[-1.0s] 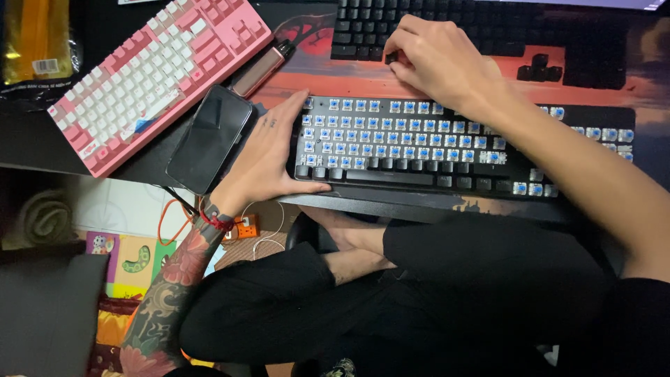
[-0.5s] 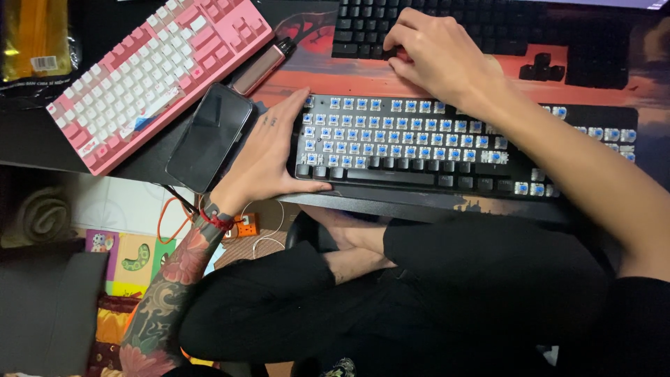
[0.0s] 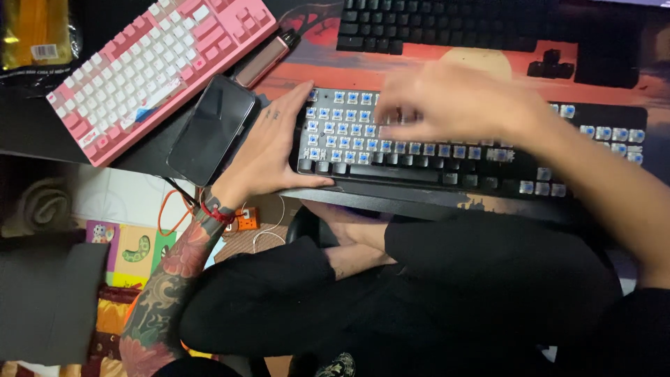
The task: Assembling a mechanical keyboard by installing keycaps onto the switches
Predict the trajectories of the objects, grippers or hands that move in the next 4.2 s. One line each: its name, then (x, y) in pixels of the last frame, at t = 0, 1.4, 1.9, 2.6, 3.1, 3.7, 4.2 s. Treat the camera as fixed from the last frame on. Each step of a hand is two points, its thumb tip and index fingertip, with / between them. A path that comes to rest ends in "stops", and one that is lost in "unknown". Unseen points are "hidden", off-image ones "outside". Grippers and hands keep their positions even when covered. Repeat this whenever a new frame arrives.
black keycap: (378, 158) (411, 59) (409, 48) stops
black keycap: (392, 159) (392, 159) (392, 159) (392, 159) (392, 158) (387, 154) (429, 56)
right hand: (393, 131)/(388, 122) (415, 65)/(412, 42) (414, 55)/(410, 34) (406, 63)/(409, 49) (396, 173)/(395, 149) (393, 171)/(392, 150) (434, 67)/(436, 51)

